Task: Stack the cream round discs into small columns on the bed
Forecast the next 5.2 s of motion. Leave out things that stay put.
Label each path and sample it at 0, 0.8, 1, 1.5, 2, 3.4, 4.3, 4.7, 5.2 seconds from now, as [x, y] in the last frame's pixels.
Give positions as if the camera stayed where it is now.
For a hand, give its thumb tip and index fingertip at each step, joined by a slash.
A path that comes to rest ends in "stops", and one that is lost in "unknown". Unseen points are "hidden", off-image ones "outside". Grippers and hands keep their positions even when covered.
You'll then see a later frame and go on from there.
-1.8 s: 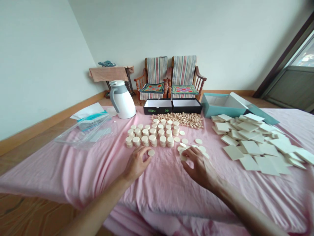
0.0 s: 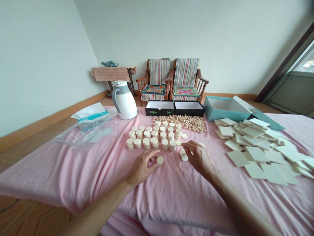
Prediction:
cream round disc: [184, 157] [172, 166] [167, 159] [160, 159] [161, 158] hidden hidden hidden hidden
cream round disc: [182, 152] [182, 152] [182, 152] [183, 155] [183, 158] [160, 160] hidden hidden hidden
cream round disc: hidden hidden hidden hidden hidden [176, 155] [162, 158] stops
cream round disc: [187, 144] [187, 144] [187, 144] [187, 144] [187, 144] [187, 144] [187, 144] [181, 147] [173, 150]
left hand: [160, 163]/[161, 151] [160, 163]/[161, 151] [161, 163]/[162, 151] [161, 164]/[161, 151] [161, 163]/[162, 155] [161, 165]/[159, 159] stops
right hand: [185, 148]/[180, 147] [175, 169]/[170, 169] [169, 163]/[166, 160] [182, 154]/[178, 152] [186, 162]/[182, 158] [174, 158]/[171, 154] [164, 162]/[158, 154] [177, 147]/[173, 144] [178, 144]/[179, 143]

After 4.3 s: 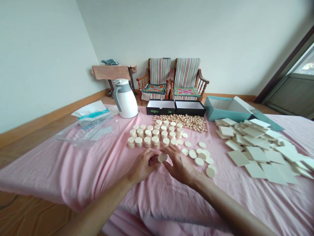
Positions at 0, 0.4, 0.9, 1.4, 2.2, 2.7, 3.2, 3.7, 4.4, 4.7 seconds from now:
cream round disc: [188, 144] [183, 146] [175, 149] [166, 153] [162, 157] [162, 157] hidden hidden hidden hidden
cream round disc: [185, 151] hidden hidden hidden [185, 152] [174, 151] [162, 156] stops
cream round disc: [192, 154] [192, 154] [192, 154] [192, 154] [192, 154] [192, 154] [192, 154] [192, 154] [192, 154] [170, 152]
right hand: [165, 161]/[160, 153] [179, 147]/[175, 143] [180, 144]/[180, 142] [171, 156]/[168, 152] [191, 156]/[182, 152] [177, 155]/[175, 152] [165, 160]/[166, 153] [167, 160]/[165, 152] [193, 156]/[190, 153] [171, 155]/[170, 152]

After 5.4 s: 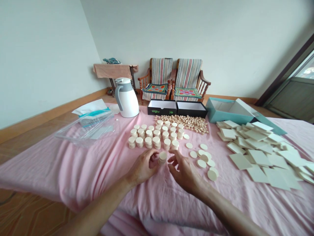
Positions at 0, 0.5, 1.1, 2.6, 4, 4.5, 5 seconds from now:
cream round disc: [163, 156] [162, 155] [152, 148] stops
cream round disc: [201, 163] [201, 163] [201, 163] [201, 163] [174, 161] hidden hidden
cream round disc: [193, 154] [193, 154] [193, 154] [193, 154] [180, 157] [175, 161] [173, 162]
left hand: [159, 165]/[161, 155] [151, 161]/[157, 157] [145, 156]/[149, 152] [172, 165]/[176, 163] [174, 165]/[178, 159] [176, 166]/[177, 157] [173, 166]/[176, 160]
right hand: [170, 165]/[168, 154] [168, 174]/[164, 155] [157, 168]/[153, 151] [210, 162]/[202, 156] [184, 161]/[178, 153] [187, 150]/[182, 143] [189, 138]/[184, 130]

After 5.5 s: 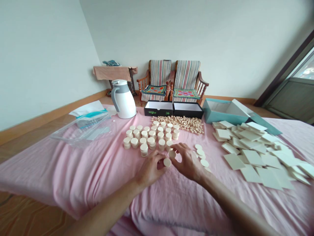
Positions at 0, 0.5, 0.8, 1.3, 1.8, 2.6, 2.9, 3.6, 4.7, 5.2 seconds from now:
cream round disc: [172, 154] [167, 161] [167, 161] hidden hidden hidden hidden hidden hidden hidden
cream round disc: [188, 154] [188, 154] [188, 155] [168, 160] [168, 161] [166, 161] hidden hidden hidden hidden
cream round disc: hidden hidden hidden [201, 152] [200, 155] [172, 158] [167, 159] [168, 161] hidden hidden
cream round disc: hidden hidden hidden hidden hidden [205, 163] [205, 163] [194, 165] [168, 159] [168, 159]
right hand: [173, 156]/[170, 151] [186, 153]/[186, 149] [188, 157]/[188, 155] [170, 165]/[166, 159] [202, 158]/[191, 153] [172, 161]/[172, 160] [168, 161]/[167, 157] [194, 169]/[194, 166] [195, 159]/[190, 154] [199, 169]/[191, 166]

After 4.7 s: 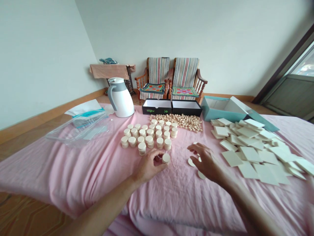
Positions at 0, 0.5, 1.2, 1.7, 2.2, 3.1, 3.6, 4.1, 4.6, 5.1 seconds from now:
cream round disc: [192, 162] [191, 162] [166, 156] [166, 156] [166, 156] hidden hidden hidden hidden hidden
cream round disc: hidden hidden hidden [197, 165] [185, 159] [167, 155] [166, 157] [167, 157] [163, 154] [151, 149]
left hand: [168, 164]/[167, 155] [169, 163]/[167, 155] [169, 164]/[168, 154] [168, 163]/[168, 153] [168, 163]/[168, 154] [167, 164]/[167, 150] [168, 162]/[168, 153] [154, 177]/[161, 165] [157, 181]/[165, 170] [157, 181]/[165, 171]
right hand: [194, 157]/[188, 151] [197, 166]/[189, 164] [181, 158]/[182, 152] [200, 168]/[196, 163] [189, 162]/[183, 162] [173, 161]/[170, 149] [172, 166]/[166, 152] [177, 171]/[176, 155] [166, 166]/[166, 155] [155, 161]/[152, 150]

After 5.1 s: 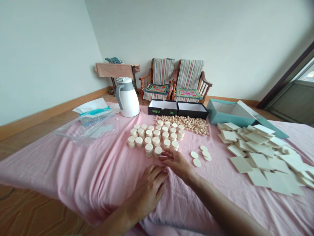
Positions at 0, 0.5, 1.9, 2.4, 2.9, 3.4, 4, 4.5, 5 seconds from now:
cream round disc: [197, 163] [197, 163] [199, 164] [179, 163] [180, 164] hidden hidden hidden hidden
cream round disc: [206, 153] [206, 153] [206, 153] [206, 153] [205, 153] [183, 162] [180, 163] [179, 163] hidden
cream round disc: [208, 158] [208, 158] [208, 158] [208, 158] [208, 158] [208, 158] [207, 157] [185, 162] [180, 163]
left hand: [165, 183]/[174, 174] [166, 183]/[175, 173] [183, 174]/[188, 174] [176, 166]/[180, 153] [180, 168]/[184, 161] [176, 168]/[180, 150] [181, 168]/[183, 162] [180, 168]/[183, 159] [181, 169]/[181, 157]
right hand: [164, 163]/[160, 152] [177, 166]/[172, 159] [208, 170]/[195, 165] [183, 169]/[176, 159] [205, 154]/[203, 152] [183, 165]/[179, 158] [209, 158]/[208, 157] [187, 165]/[185, 162] [203, 149]/[201, 145]

